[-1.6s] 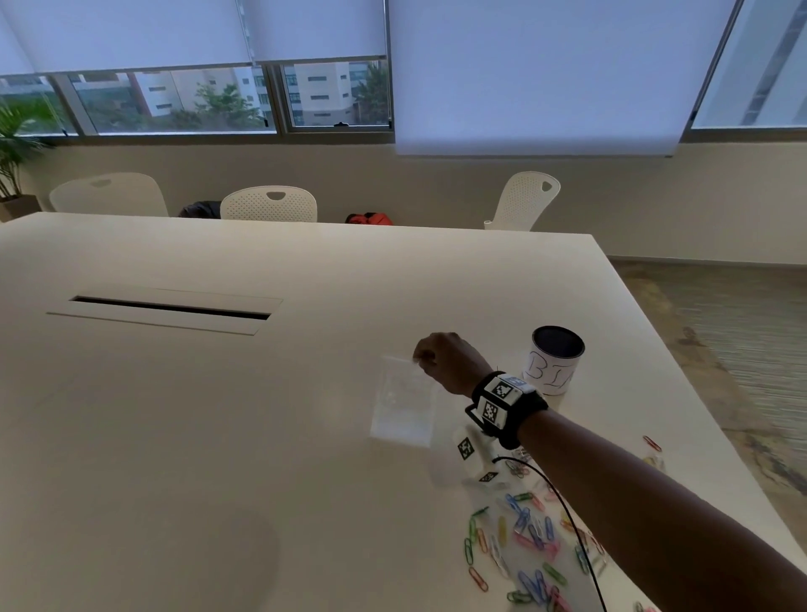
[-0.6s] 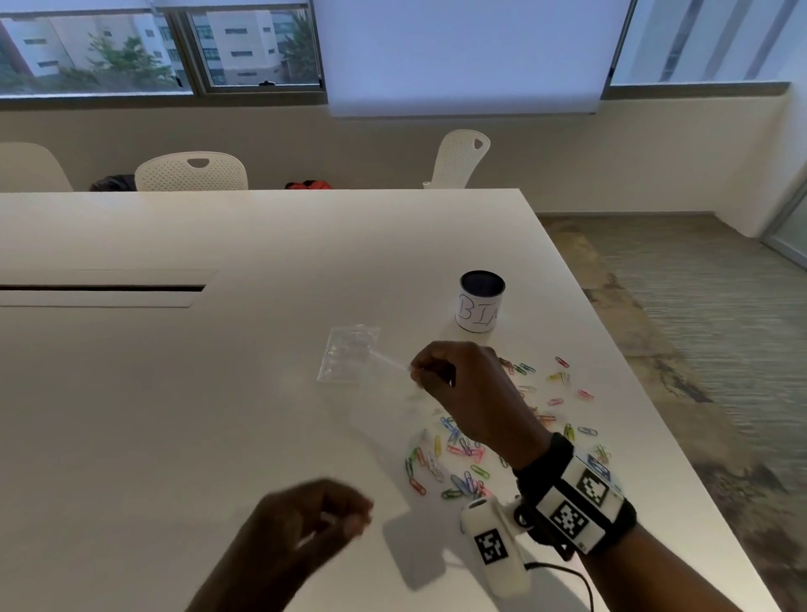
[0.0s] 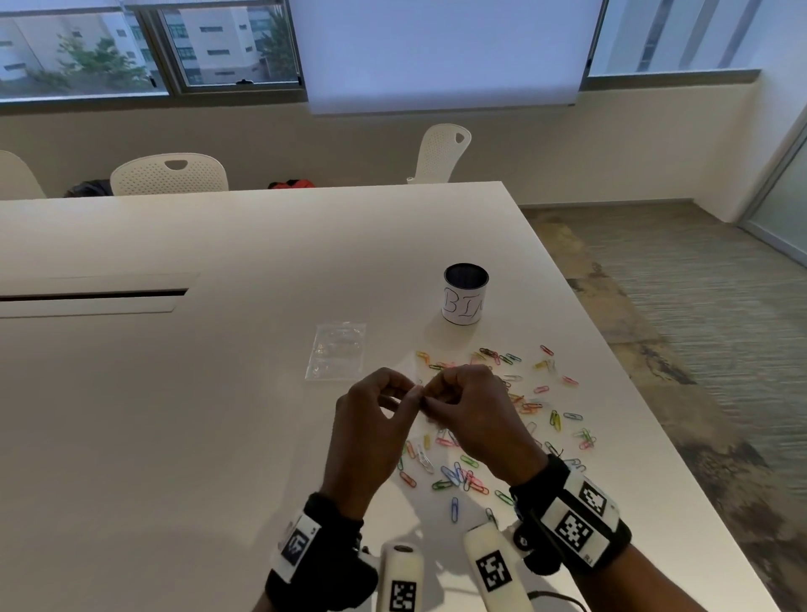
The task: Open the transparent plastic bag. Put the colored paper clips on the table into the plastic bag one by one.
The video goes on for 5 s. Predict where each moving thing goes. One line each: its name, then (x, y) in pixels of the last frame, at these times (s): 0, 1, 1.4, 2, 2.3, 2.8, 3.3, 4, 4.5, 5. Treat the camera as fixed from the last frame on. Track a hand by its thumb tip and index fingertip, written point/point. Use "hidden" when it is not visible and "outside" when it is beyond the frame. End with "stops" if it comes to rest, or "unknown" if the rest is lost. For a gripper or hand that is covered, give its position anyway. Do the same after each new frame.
transparent plastic bag: (411, 376) (400, 365) (403, 375) (403, 371) (399, 363) (407, 356) (397, 367) (382, 386) (373, 393) (378, 384)
left hand: (419, 386)/(417, 387) (401, 379)/(404, 380) (401, 385)/(398, 374) (390, 369)/(385, 370) (389, 357)/(384, 356) (403, 368)/(395, 368) (388, 376)/(381, 372) (406, 429)/(383, 352) (387, 424)/(369, 366) (391, 415)/(372, 364)
right hand: (419, 399)/(424, 400) (408, 386)/(412, 385) (412, 385)/(414, 373) (416, 365)/(422, 367) (405, 370)/(419, 359) (414, 372)/(433, 358) (407, 382)/(415, 368) (395, 380)/(398, 374) (450, 356)/(448, 352) (440, 362)/(414, 356)

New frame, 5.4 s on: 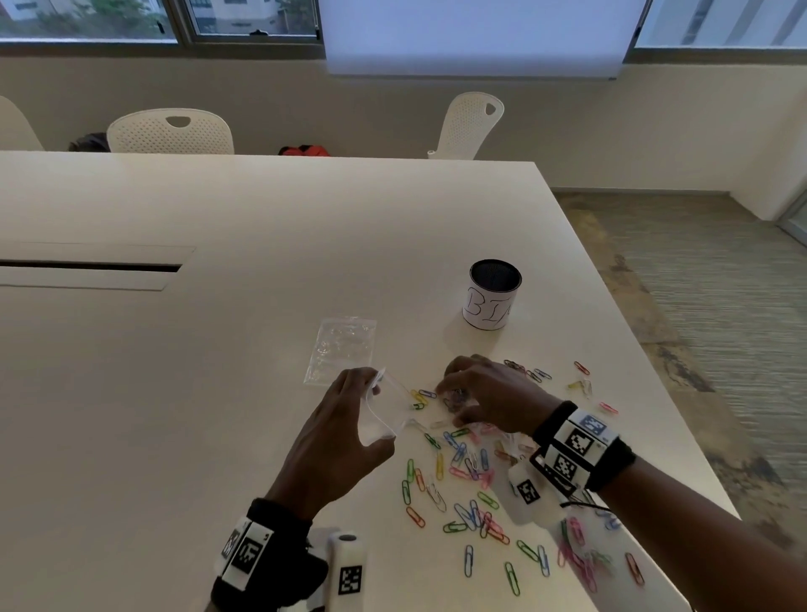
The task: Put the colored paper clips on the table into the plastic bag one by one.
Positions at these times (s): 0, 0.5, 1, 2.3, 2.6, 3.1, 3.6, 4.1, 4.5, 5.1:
small bunch of colored paper clips: (455, 399) (452, 405) (479, 387) hidden hidden hidden hidden hidden hidden hidden
small bunch of colored paper clips: hidden hidden hidden hidden hidden (425, 414) (443, 435) (434, 433) (417, 417) (386, 385)
left hand: (403, 442)/(382, 382) (407, 438)/(385, 381) (405, 435)/(385, 382) (399, 431)/(382, 382) (389, 433)/(372, 386) stops
right hand: (454, 420)/(436, 394) (458, 401)/(449, 402) (470, 396)/(471, 389) (423, 363)/(417, 356) (417, 397)/(411, 380) (415, 425)/(410, 423) (432, 455)/(418, 425) (441, 441)/(432, 442) (451, 427)/(448, 422) (391, 382)/(389, 371)

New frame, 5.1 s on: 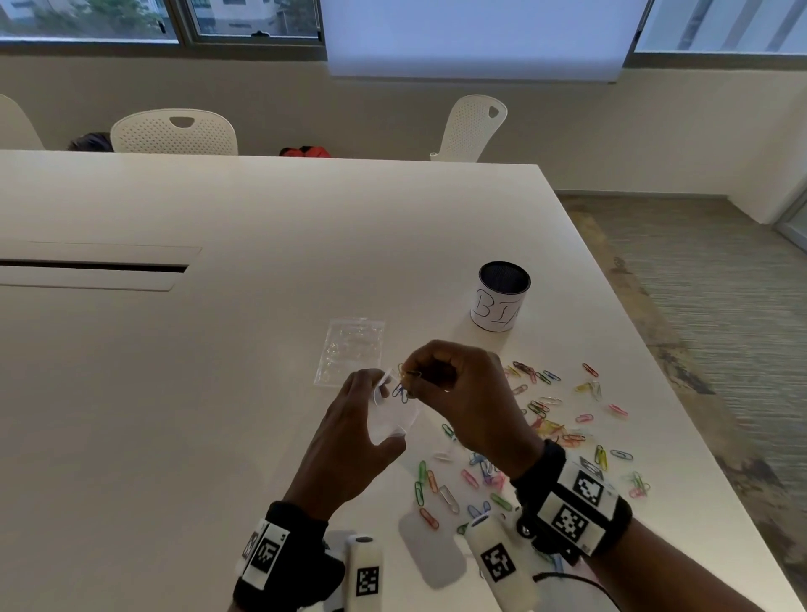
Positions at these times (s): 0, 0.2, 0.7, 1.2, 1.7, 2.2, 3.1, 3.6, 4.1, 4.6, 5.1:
transparent plastic bag: (393, 405) (389, 407) (385, 408) (386, 410) (390, 406) (398, 408) (422, 416) stops
small bunch of colored paper clips: hidden hidden (426, 497) (453, 472) (473, 456) (470, 467) (484, 397) (424, 400) hidden hidden hidden
left hand: (406, 435)/(392, 390) (402, 437)/(388, 391) (396, 439)/(379, 387) (393, 439)/(379, 388) (396, 436)/(385, 386) (405, 437)/(394, 386) (431, 450)/(419, 396) (434, 450)/(420, 393) (430, 451)/(418, 395) (429, 445)/(418, 396) (429, 442)/(418, 394)
right hand: (407, 383)/(405, 372) (406, 388)/(398, 378) (428, 479)/(414, 447) (444, 490)/(438, 483) (461, 474)/(449, 450) (472, 487)/(449, 463) (490, 404)/(483, 388) (430, 400)/(422, 383) (481, 369)/(475, 358) (547, 365)/(537, 352) (476, 407)/(493, 385)

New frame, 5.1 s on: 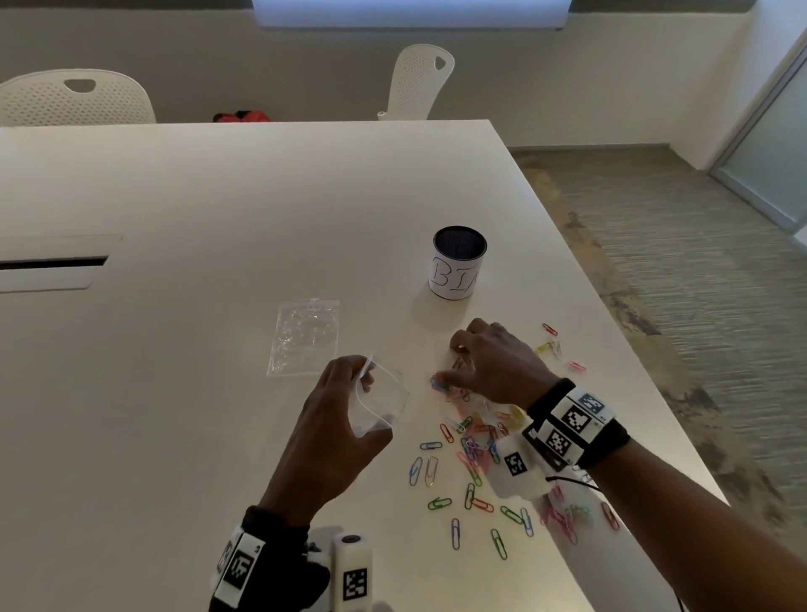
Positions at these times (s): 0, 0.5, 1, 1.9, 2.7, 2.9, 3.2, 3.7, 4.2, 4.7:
small bunch of colored paper clips: (443, 382) (453, 373) (459, 376) (376, 385) hidden hidden hidden hidden hidden hidden
right hand: (439, 380)/(456, 355) (449, 387)/(444, 364) (467, 372)/(459, 373) (389, 387)/(378, 376) (438, 426)/(429, 412) (422, 481)/(403, 463) (450, 452)/(445, 453) (462, 431)/(445, 375) (462, 422)/(446, 401) (467, 406)/(461, 407)

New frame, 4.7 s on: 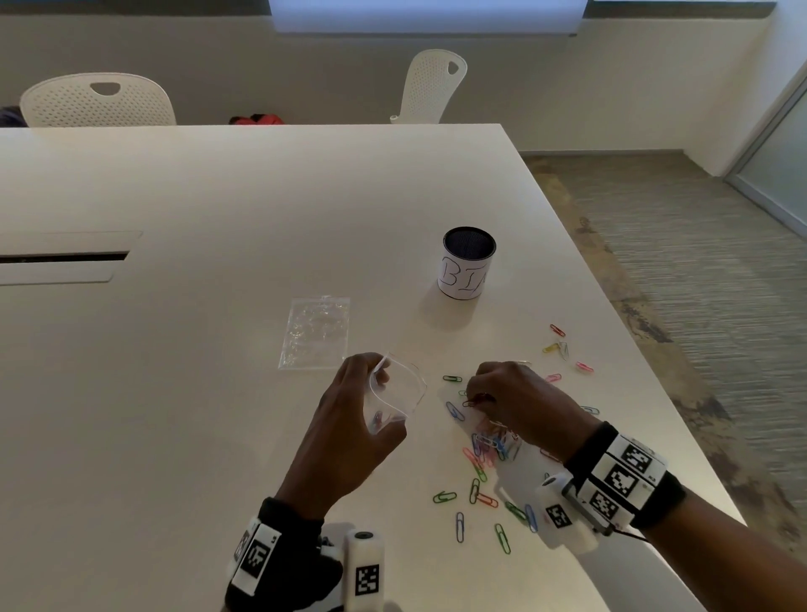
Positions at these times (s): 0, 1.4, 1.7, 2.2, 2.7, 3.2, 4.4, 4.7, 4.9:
transparent plastic bag: (395, 394) (419, 397) (421, 395) (427, 399) (423, 400) (421, 403) (416, 411) stops
small bunch of colored paper clips: hidden hidden hidden hidden hidden hidden (519, 398) (525, 384) (498, 364)
left hand: (401, 422)/(388, 369) (433, 426)/(416, 373) (432, 424)/(421, 369) (437, 427)/(428, 375) (433, 430)/(422, 377) (431, 431)/(419, 376) (425, 439)/(413, 384) stops
right hand: (473, 403)/(468, 404) (450, 360)/(442, 353) (573, 336)/(567, 326) (591, 349)/(557, 329) (547, 381)/(538, 364) (553, 369)/(543, 355) (531, 388)/(525, 398) (527, 384)/(523, 376) (503, 368)/(498, 357)

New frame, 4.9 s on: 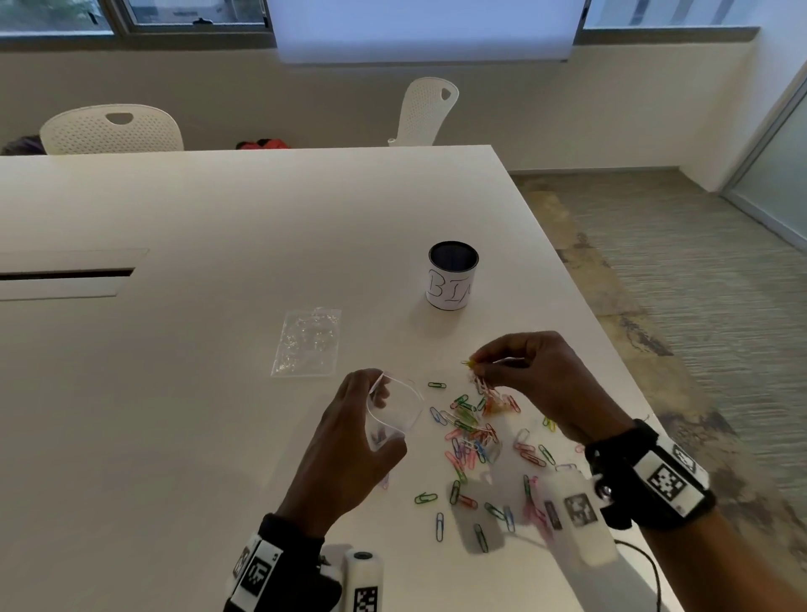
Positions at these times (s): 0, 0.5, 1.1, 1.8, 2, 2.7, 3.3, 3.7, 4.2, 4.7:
small bunch of colored paper clips: (472, 366) (383, 398) hidden hidden hidden hidden hidden hidden hidden hidden
small bunch of colored paper clips: hidden hidden hidden (465, 415) (462, 417) (484, 403) (428, 353) (392, 371) (394, 396) hidden
right hand: (476, 370)/(471, 360) (385, 396)/(374, 383) (457, 354)/(447, 348) (460, 450)/(453, 397) (460, 432)/(452, 406) (486, 400)/(479, 392) (441, 359)/(435, 341) (405, 372)/(393, 357) (410, 380)/(396, 366) (418, 436)/(422, 402)

